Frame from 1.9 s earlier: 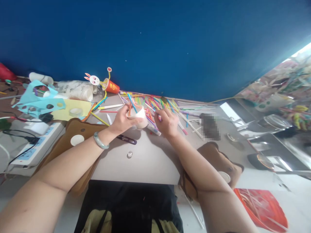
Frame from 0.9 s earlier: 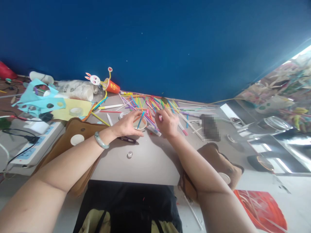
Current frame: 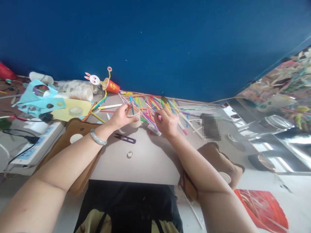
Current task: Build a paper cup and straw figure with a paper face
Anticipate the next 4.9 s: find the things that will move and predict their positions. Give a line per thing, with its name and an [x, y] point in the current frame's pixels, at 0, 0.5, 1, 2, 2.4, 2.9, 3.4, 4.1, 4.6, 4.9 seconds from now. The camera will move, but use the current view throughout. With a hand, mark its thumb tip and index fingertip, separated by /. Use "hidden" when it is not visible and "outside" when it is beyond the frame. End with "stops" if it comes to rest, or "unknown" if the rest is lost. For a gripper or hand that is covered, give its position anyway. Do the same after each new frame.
white paper cup with blue straw: [135, 119] [136, 125] [137, 111] stops
light blue paper face: hidden hidden [149, 111] [139, 111] [141, 113] [144, 122] [142, 123] [148, 128] [145, 128] [145, 128]
left hand: [139, 119]/[134, 109] [143, 124]/[135, 113] [146, 123]/[144, 124] [143, 112]/[137, 120] [142, 115]/[139, 118] [145, 123]/[140, 127] [144, 124]/[140, 122] [148, 125]/[145, 126] stops
right hand: [157, 113]/[155, 114] [157, 113]/[155, 114] [153, 117]/[152, 118] [179, 122]/[180, 121] [184, 122]/[183, 120] [173, 118]/[177, 118] [175, 117]/[176, 116] [154, 115]/[157, 117] [152, 117]/[155, 118] [152, 116]/[155, 118]

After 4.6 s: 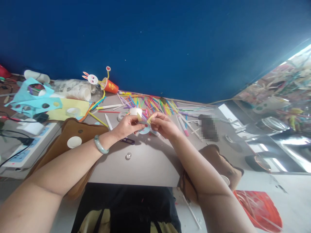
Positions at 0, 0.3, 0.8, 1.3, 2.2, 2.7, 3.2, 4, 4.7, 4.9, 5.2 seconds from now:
light blue paper face: [144, 129] [144, 129] [144, 130] [141, 130] [141, 128] [139, 127] [138, 124] [142, 128] stops
yellow paper ear: [139, 118] [139, 118] [140, 118] [139, 117] [139, 115] [136, 113] [135, 112] [139, 118] [139, 119] [139, 119] [142, 122]
yellow paper ear: [150, 120] [149, 120] [149, 120] [148, 120] [148, 117] [146, 114] [145, 112] hidden hidden [149, 134] [149, 134]
small white glue bottle: [155, 133] [155, 133] [155, 133] [155, 133] [155, 133] [155, 133] [154, 130] [155, 115] [157, 115] [158, 115] [156, 117]
left hand: [147, 126]/[145, 126] [146, 126]/[145, 126] [147, 126]/[144, 129] [146, 125]/[144, 127] [145, 122]/[144, 122] [143, 119]/[142, 120] [143, 118]/[141, 117] [146, 124]/[144, 125] [147, 126]/[142, 125] stops
right hand: [151, 118]/[154, 119] [151, 117]/[154, 119] [151, 117]/[153, 118] [151, 117]/[152, 119] [144, 120]/[149, 124] [150, 118]/[151, 121] [149, 126]/[156, 126] [155, 111]/[153, 116] [156, 111]/[156, 116] [157, 111]/[157, 116] [155, 113]/[154, 116]

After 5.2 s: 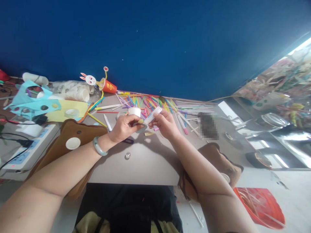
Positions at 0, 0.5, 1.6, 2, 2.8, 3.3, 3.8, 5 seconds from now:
light blue paper face: [140, 128] [134, 127] hidden hidden hidden hidden hidden hidden
yellow paper ear: [140, 121] [140, 130] [141, 136] [141, 135] [138, 127] [139, 129] [139, 128] [142, 133]
small white glue bottle: [153, 116] [151, 117] [153, 120] [153, 118] [165, 113] [143, 139] stops
left hand: [144, 126]/[141, 124] [142, 127]/[141, 127] [141, 130]/[140, 131] [141, 129]/[141, 131] [140, 124]/[138, 125] [140, 124]/[139, 126] [141, 124]/[139, 126] [145, 135]/[143, 135]
right hand: [153, 112]/[153, 115] [151, 115]/[152, 117] [148, 120]/[154, 120] [150, 118]/[155, 118] [162, 113]/[168, 115] [170, 121]/[168, 118] [169, 121]/[167, 120] [145, 127]/[149, 129]

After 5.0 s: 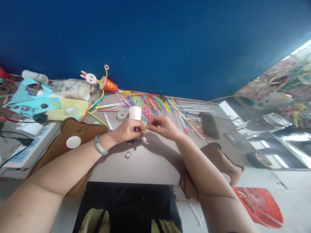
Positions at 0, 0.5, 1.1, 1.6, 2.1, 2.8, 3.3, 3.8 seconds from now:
yellow paper ear: [143, 132] [143, 132] [142, 126] [140, 120] [140, 120] [139, 121] [139, 120] [138, 118]
yellow paper ear: hidden [146, 123] [148, 120] [152, 120] [150, 121] [149, 121] [147, 121] [145, 119]
left hand: [146, 134]/[144, 134] [147, 133]/[143, 132] [149, 131]/[142, 130] [148, 129]/[139, 126] [148, 130]/[140, 125] [148, 129]/[139, 127] [147, 128]/[142, 127] [147, 126]/[143, 126]
right hand: [146, 127]/[150, 128] [148, 120]/[150, 113] [146, 121]/[149, 123] [147, 122]/[151, 122] [145, 124]/[149, 123] [144, 125]/[148, 125] stops

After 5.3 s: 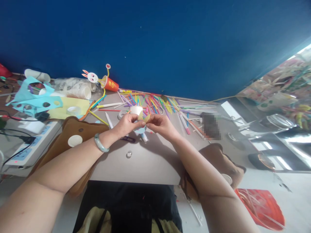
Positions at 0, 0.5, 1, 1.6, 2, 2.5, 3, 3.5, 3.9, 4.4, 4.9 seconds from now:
light blue paper face: [140, 130] [141, 130] [142, 128] [143, 122] hidden hidden hidden hidden hidden hidden hidden
yellow paper ear: [140, 116] [141, 117] [141, 121] [144, 132] [143, 131] [142, 128] [143, 129] [145, 133] [143, 129] [144, 132] [145, 133]
yellow paper ear: [147, 118] [147, 118] [151, 115] [151, 123] [149, 126] [147, 126] [153, 116] [148, 119] hidden hidden hidden
small white glue bottle: [144, 137] [144, 137] [144, 137] [144, 137] [144, 137] [144, 137] [144, 137] [144, 137] [144, 137] [154, 115] [158, 118]
left hand: [147, 123]/[144, 124] [147, 123]/[145, 124] [147, 124]/[140, 121] [141, 125]/[141, 128] [141, 123]/[141, 126] [141, 122]/[143, 123] [143, 123]/[143, 124] [145, 128]/[146, 128] [142, 124]/[144, 124] [143, 126]/[145, 126] [144, 127]/[143, 128]
right hand: [145, 125]/[147, 124] [146, 122]/[149, 125] [149, 118]/[151, 121] [152, 123]/[149, 124] [150, 126]/[146, 127] [148, 126]/[146, 125] [152, 118]/[152, 121] [147, 123]/[147, 125] [143, 124]/[149, 129] [150, 115]/[155, 120] [154, 117]/[155, 121]

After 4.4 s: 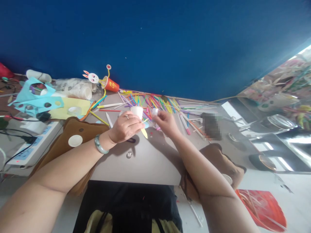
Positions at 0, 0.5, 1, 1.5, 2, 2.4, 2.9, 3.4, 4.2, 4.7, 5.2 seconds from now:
small white glue bottle: [154, 116] [158, 118] [156, 119] [157, 120] [162, 117] [157, 120] [161, 117] [157, 120] [157, 120] [156, 121] [149, 137]
left hand: [143, 126]/[145, 127] [145, 127]/[143, 128] [144, 127]/[142, 130] [144, 127]/[143, 130] [144, 127]/[143, 129] [144, 129]/[142, 130] [143, 128]/[144, 130] [142, 128]/[142, 131] [142, 127]/[141, 130] [141, 124]/[141, 128] [149, 131]/[142, 131]
right hand: [150, 115]/[156, 121] [154, 117]/[155, 121] [151, 118]/[154, 123] [152, 120]/[155, 124] [157, 116]/[158, 120] [152, 120]/[155, 124] [157, 115]/[158, 120] [153, 120]/[155, 124] [153, 120]/[155, 123] [153, 121]/[156, 125] [147, 126]/[152, 126]

